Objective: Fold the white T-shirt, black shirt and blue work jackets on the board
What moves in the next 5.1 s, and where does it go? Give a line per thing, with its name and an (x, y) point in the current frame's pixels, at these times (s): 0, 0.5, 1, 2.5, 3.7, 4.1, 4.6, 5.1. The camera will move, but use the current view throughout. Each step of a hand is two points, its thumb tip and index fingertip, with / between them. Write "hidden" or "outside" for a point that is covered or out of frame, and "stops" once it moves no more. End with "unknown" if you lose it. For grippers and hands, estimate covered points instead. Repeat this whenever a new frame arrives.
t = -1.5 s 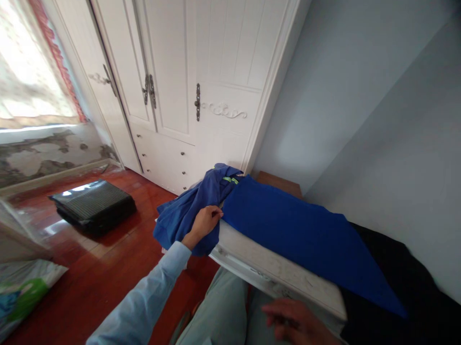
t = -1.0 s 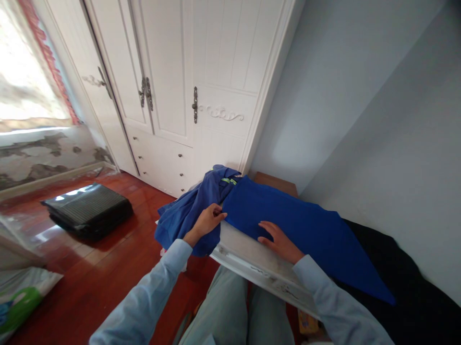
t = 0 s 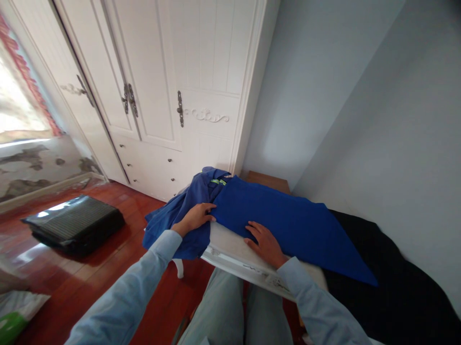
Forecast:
plain blue folded garment: (282, 220) (282, 220) (282, 220) (282, 220) (279, 219) (283, 218) (271, 213) (272, 215)
left hand: (214, 218)/(217, 208) (212, 205)/(209, 210) (215, 209)/(214, 212) (213, 208)/(211, 207) (220, 205)/(217, 210) (227, 205)/(223, 202) (221, 205)/(217, 200) (216, 204)/(212, 200)
right hand: (246, 239)/(245, 227) (246, 239)/(244, 227) (246, 238)/(244, 227) (246, 238)/(244, 227) (262, 254)/(258, 249) (272, 240)/(268, 243) (360, 256)/(353, 252) (350, 237)/(344, 239)

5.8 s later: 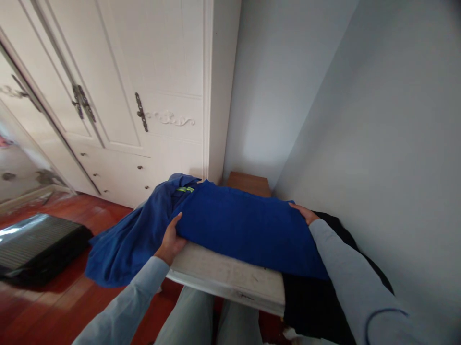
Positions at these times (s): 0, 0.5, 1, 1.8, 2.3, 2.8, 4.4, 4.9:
plain blue folded garment: (249, 225) (250, 224) (334, 276) (339, 290) (311, 279) (305, 278) (305, 284) (305, 284)
left hand: (184, 215)/(186, 211) (190, 212)/(188, 207) (238, 206)/(237, 200) (292, 184)/(289, 182) (280, 187)/(277, 187) (277, 193)/(274, 187) (307, 231)/(302, 218) (307, 231)/(301, 218)
right hand: (287, 206)/(285, 209) (289, 198)/(286, 197) (450, 270)/(444, 271) outside (403, 338)/(405, 344) (392, 337)/(386, 339) (305, 206)/(309, 214) (285, 197)/(290, 206)

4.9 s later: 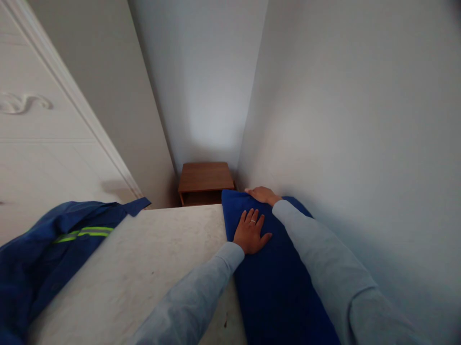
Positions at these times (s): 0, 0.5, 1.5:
right hand: (244, 191)/(251, 197) (218, 194)/(223, 200) (274, 238)/(275, 222)

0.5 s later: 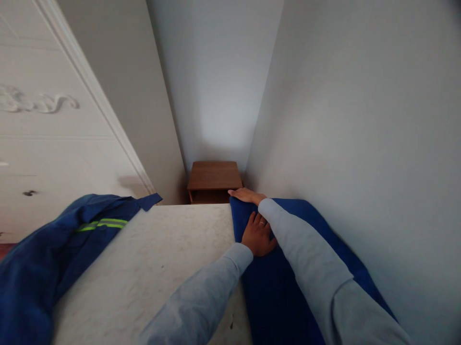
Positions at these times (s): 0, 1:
right hand: (226, 193)/(231, 200) (284, 243)/(285, 226)

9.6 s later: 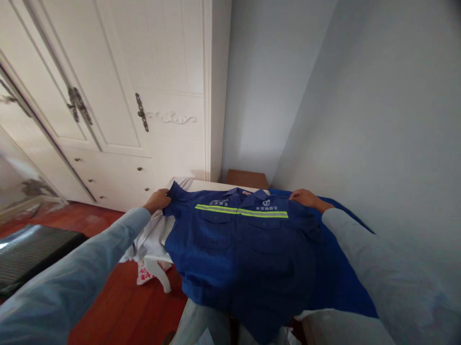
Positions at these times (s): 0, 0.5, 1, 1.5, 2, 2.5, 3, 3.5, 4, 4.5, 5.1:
left hand: (170, 200)/(174, 198) (204, 198)/(204, 191) (212, 205)/(210, 194) (223, 200)/(221, 191) (215, 200)/(212, 192) (215, 199)/(211, 189) (215, 199)/(212, 192) (215, 199)/(212, 192) (215, 200)/(212, 192) (215, 200)/(212, 192) (218, 198)/(214, 193)
right hand: (290, 199)/(290, 202) (301, 202)/(299, 203) (313, 200)/(320, 205) (275, 203)/(273, 196) (262, 206)/(267, 199) (282, 202)/(286, 197) (256, 199)/(254, 196) (247, 196)/(247, 190) (249, 199)/(251, 188) (259, 198)/(253, 189) (257, 199)/(251, 196)

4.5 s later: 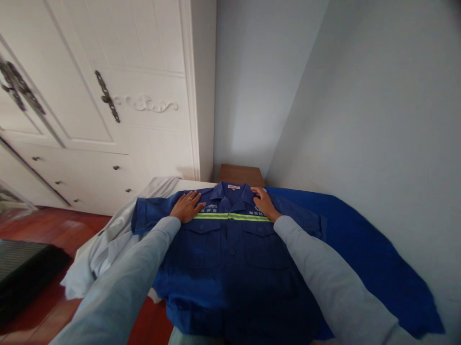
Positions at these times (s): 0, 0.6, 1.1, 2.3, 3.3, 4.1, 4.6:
left hand: (204, 204)/(201, 194) (208, 201)/(203, 195) (216, 196)/(211, 188) (224, 190)/(221, 177) (227, 212)/(219, 199) unknown
right hand: (255, 198)/(248, 189) (253, 200)/(246, 197) (245, 199)/(242, 194) (312, 241)/(305, 223) (325, 236)/(330, 235) (315, 241)/(319, 217) (322, 236)/(320, 216)

